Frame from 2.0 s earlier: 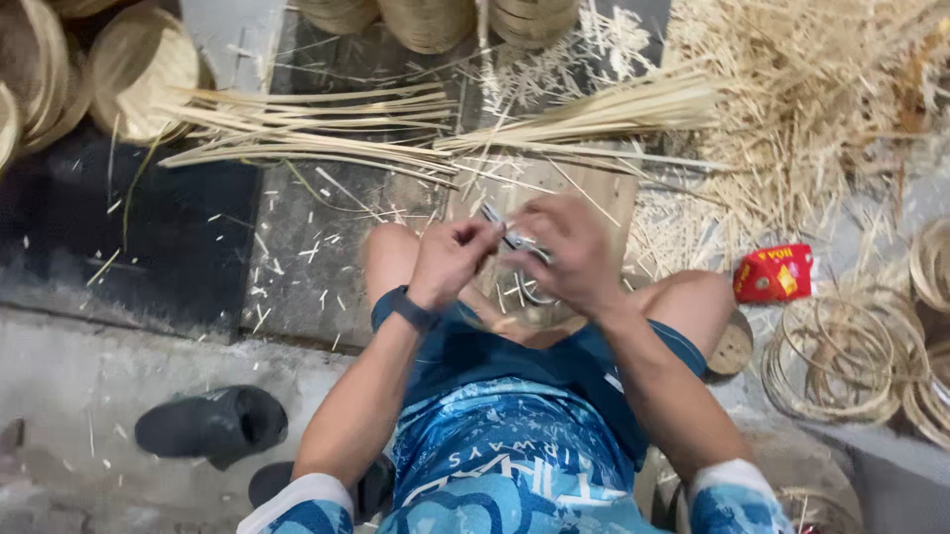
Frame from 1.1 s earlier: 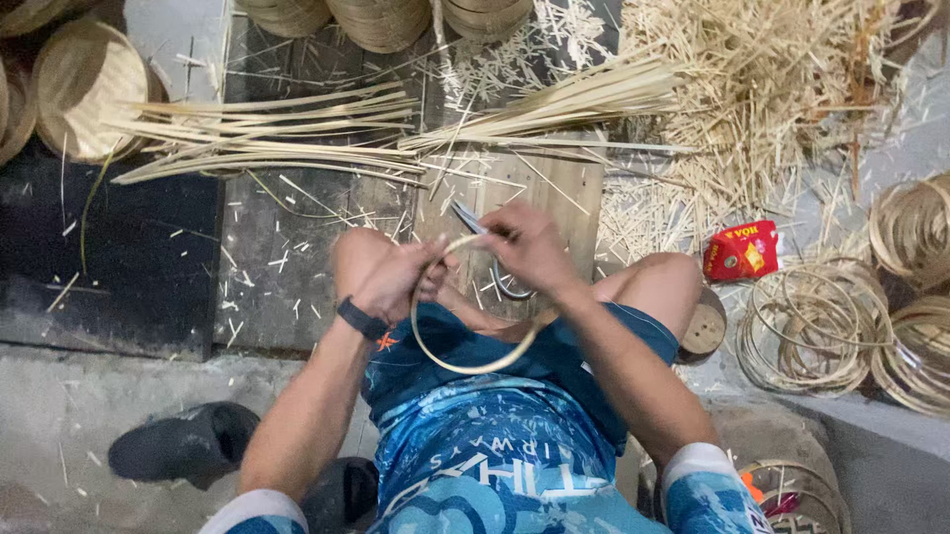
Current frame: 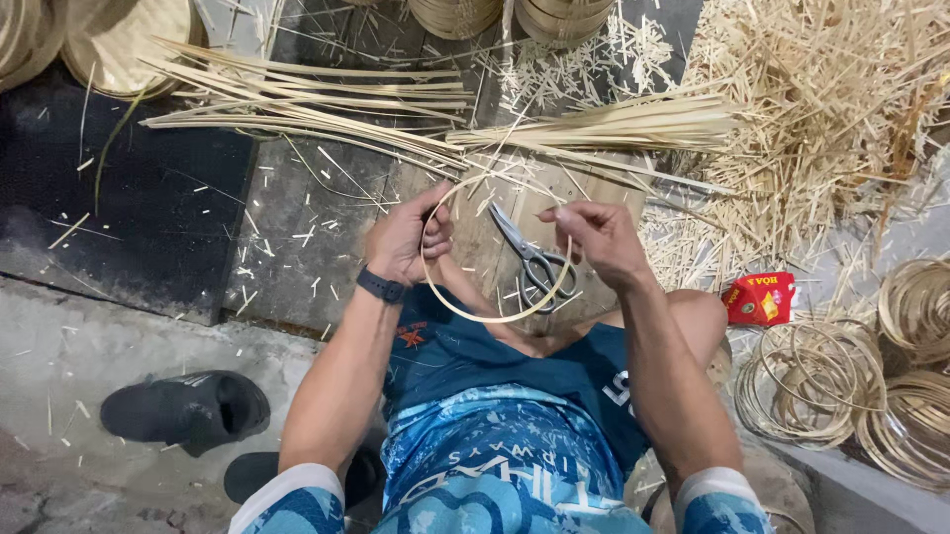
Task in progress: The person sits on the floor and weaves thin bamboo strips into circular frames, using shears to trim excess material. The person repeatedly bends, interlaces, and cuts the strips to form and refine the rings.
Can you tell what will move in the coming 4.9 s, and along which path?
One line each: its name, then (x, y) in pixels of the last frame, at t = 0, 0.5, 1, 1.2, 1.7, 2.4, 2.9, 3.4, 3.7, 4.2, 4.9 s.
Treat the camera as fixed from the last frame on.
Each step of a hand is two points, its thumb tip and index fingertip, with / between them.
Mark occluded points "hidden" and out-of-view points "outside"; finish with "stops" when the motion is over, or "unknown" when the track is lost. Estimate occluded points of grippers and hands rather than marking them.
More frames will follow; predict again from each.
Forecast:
bamboo strip: hidden hidden hidden hidden (363, 173) (420, 287) (416, 279) (401, 290) (397, 291) (412, 291) (476, 202)
left hand: (440, 184)/(435, 213) (418, 182)/(428, 189) (399, 149)/(401, 168) (394, 159)/(395, 168) (427, 182)/(427, 175) (250, 188)/(257, 216) (344, 195)/(356, 207) (393, 246)/(394, 258) (412, 255)/(415, 263) (429, 271)/(427, 279) (441, 229)/(449, 240)
right hand: (563, 207)/(547, 222) (696, 55)/(681, 53) (504, 197)/(503, 194) (501, 209)/(495, 196) (538, 182)/(528, 192) (578, 167)/(572, 193) (440, 204)/(446, 193) (450, 266)/(409, 261) (443, 268)/(408, 270) (435, 275)/(426, 263) (524, 227)/(495, 218)

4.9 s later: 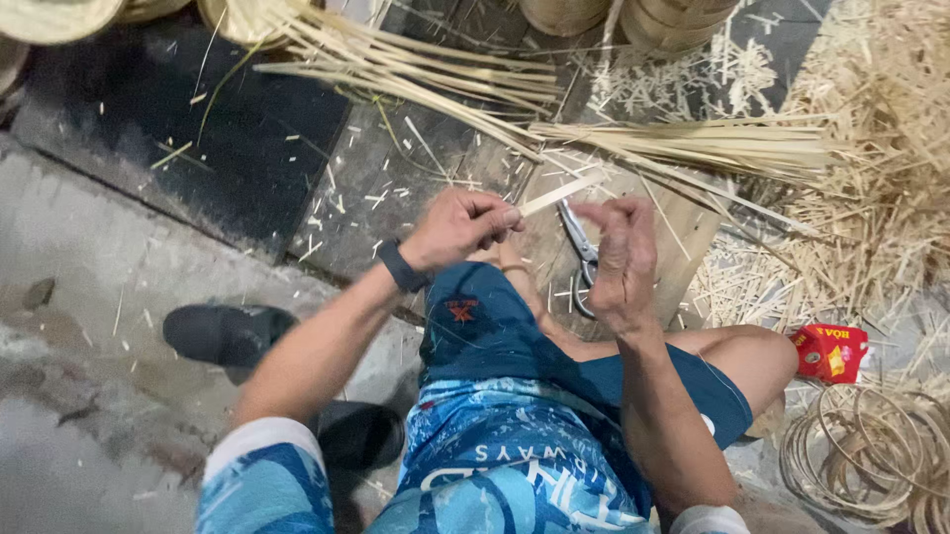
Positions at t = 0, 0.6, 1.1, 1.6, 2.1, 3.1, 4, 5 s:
bamboo strip: (552, 199) (617, 194) (638, 245) (622, 206) (641, 302) (694, 321) (675, 266) (601, 297)
left hand: (514, 218)/(517, 230) (567, 231)/(576, 231) (588, 262)/(585, 268) (587, 242)/(598, 238) (585, 286)/(591, 290) (624, 317)/(636, 315) (614, 282)/(623, 278) (570, 220)/(577, 219)
right hand: (604, 227)/(577, 213) (591, 240)/(596, 243) (595, 221)/(598, 224) (617, 256)/(615, 248) (594, 228)/(584, 237) (616, 216)/(595, 230) (636, 219)/(613, 227) (585, 232)/(601, 219)

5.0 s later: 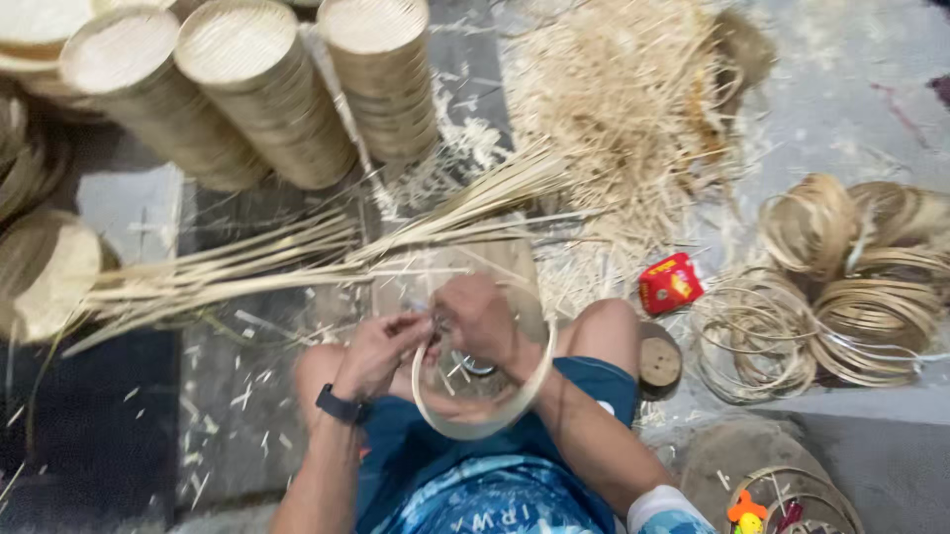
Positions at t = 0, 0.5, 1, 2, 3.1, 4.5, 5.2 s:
metal shears: (468, 353) (468, 353) (468, 353) (468, 353) (480, 352) (463, 394) (465, 348)
bamboo strip: (484, 363) (403, 356) (439, 362) (404, 357) (350, 265) (415, 342) (386, 363)
left hand: (424, 321)/(432, 316) (438, 302)/(444, 295) (435, 299)/(434, 314) (373, 351)/(372, 337) (296, 296)/(307, 283) (397, 344)/(400, 342) (331, 352)/(335, 348)
right hand: (436, 324)/(440, 308) (459, 287)/(461, 284) (444, 318)/(436, 304) (388, 387)/(413, 394) (489, 379)/(508, 375) (460, 410)/(482, 406) (486, 348)/(487, 327)

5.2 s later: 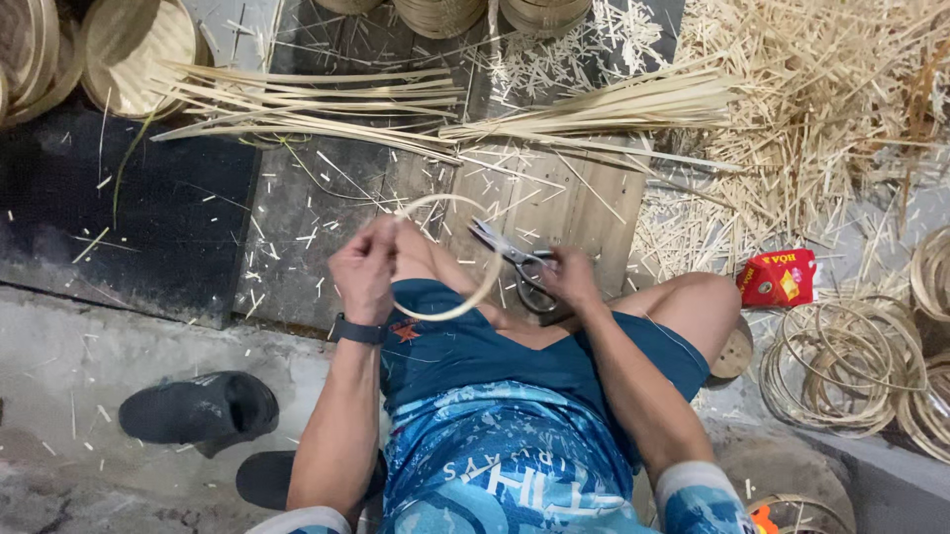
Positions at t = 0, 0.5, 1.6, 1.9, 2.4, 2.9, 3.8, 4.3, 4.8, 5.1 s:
bamboo strip: (441, 258) (520, 355) (513, 333) (504, 283) (514, 275) (561, 228) hidden hidden hidden hidden
left hand: (387, 230)/(392, 226) (479, 266)/(496, 293) (474, 270)/(468, 297) (443, 231)/(453, 252) (457, 220)/(456, 247) (443, 225)/(452, 229) (351, 170)/(321, 185) (350, 174)/(320, 177) (394, 137)/(384, 153) (388, 164)/(390, 175)
right hand: (541, 266)/(548, 245) (498, 309)/(486, 289) (540, 260)/(540, 289) (578, 237)/(551, 260) (588, 224)/(572, 258) (623, 179)/(614, 182) (543, 219)/(543, 216) (526, 202)/(526, 197) (547, 253)/(551, 253) (542, 281)/(542, 287)

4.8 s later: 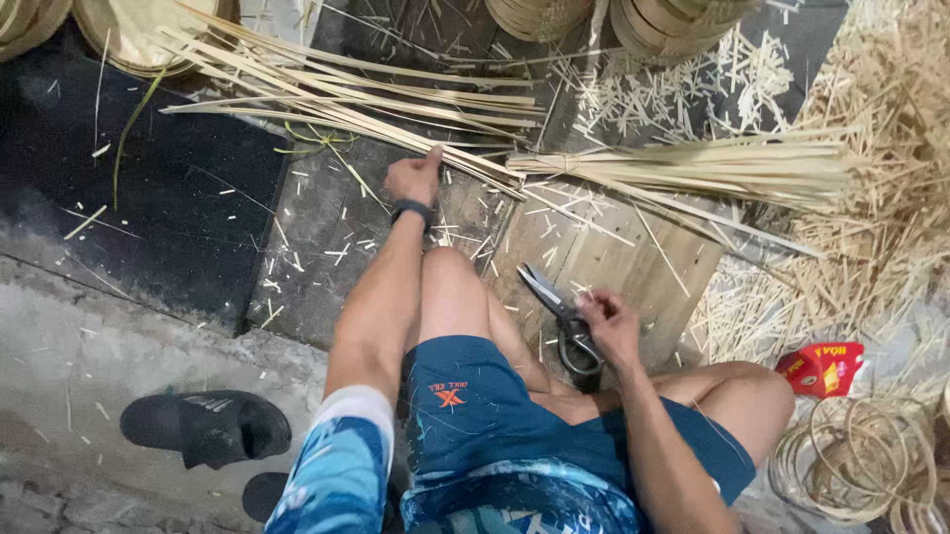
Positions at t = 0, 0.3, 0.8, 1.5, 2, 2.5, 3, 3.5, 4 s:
bamboo strip: hidden hidden hidden (600, 318) (585, 401) (483, 382) (464, 376) stops
small bunch of bamboo strips: (353, 123) (335, 146) (338, 226) (326, 222) (355, 246) stops
left hand: (438, 144)/(423, 159) (425, 173)/(426, 185) (434, 254)/(431, 254) (436, 225)/(454, 223) (435, 256)/(450, 285) (446, 326)/(434, 333) (459, 345)/(451, 346) (497, 351)/(489, 348) (491, 364)/(482, 370)
right hand: (582, 301)/(585, 300) (573, 335)/(571, 338) (548, 340)/(555, 312) (830, 403)/(829, 395) (806, 362)/(773, 377) (564, 318)/(561, 315) (508, 363)/(488, 372) (510, 362)/(499, 368) (505, 372)/(504, 362)

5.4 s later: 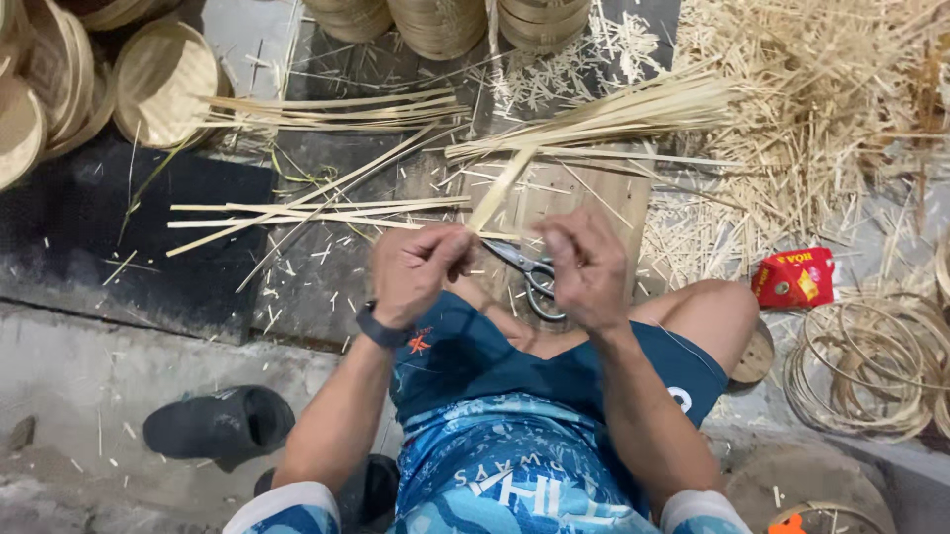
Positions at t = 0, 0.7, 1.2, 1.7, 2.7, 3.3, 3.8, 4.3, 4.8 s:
bamboo strip: (502, 190) (548, 229) (507, 210) (572, 277) (584, 309) (524, 255) (553, 335) (471, 270) (454, 298)
left hand: (460, 240)/(473, 242) (499, 264)/(509, 267) (513, 273)/(514, 272) (532, 308)/(544, 312) (524, 329)/(532, 332) (494, 277)/(493, 256) (503, 283)/(505, 282) (491, 249)/(496, 252) (503, 260)/(513, 259)
right hand: (558, 228)/(544, 225) (531, 254)/(527, 249) (534, 251)/(536, 237) (537, 244)/(531, 241) (505, 270)/(497, 280) (496, 268)/(483, 262) (511, 280)/(511, 274) (521, 267)/(520, 248) (521, 269)/(519, 262)

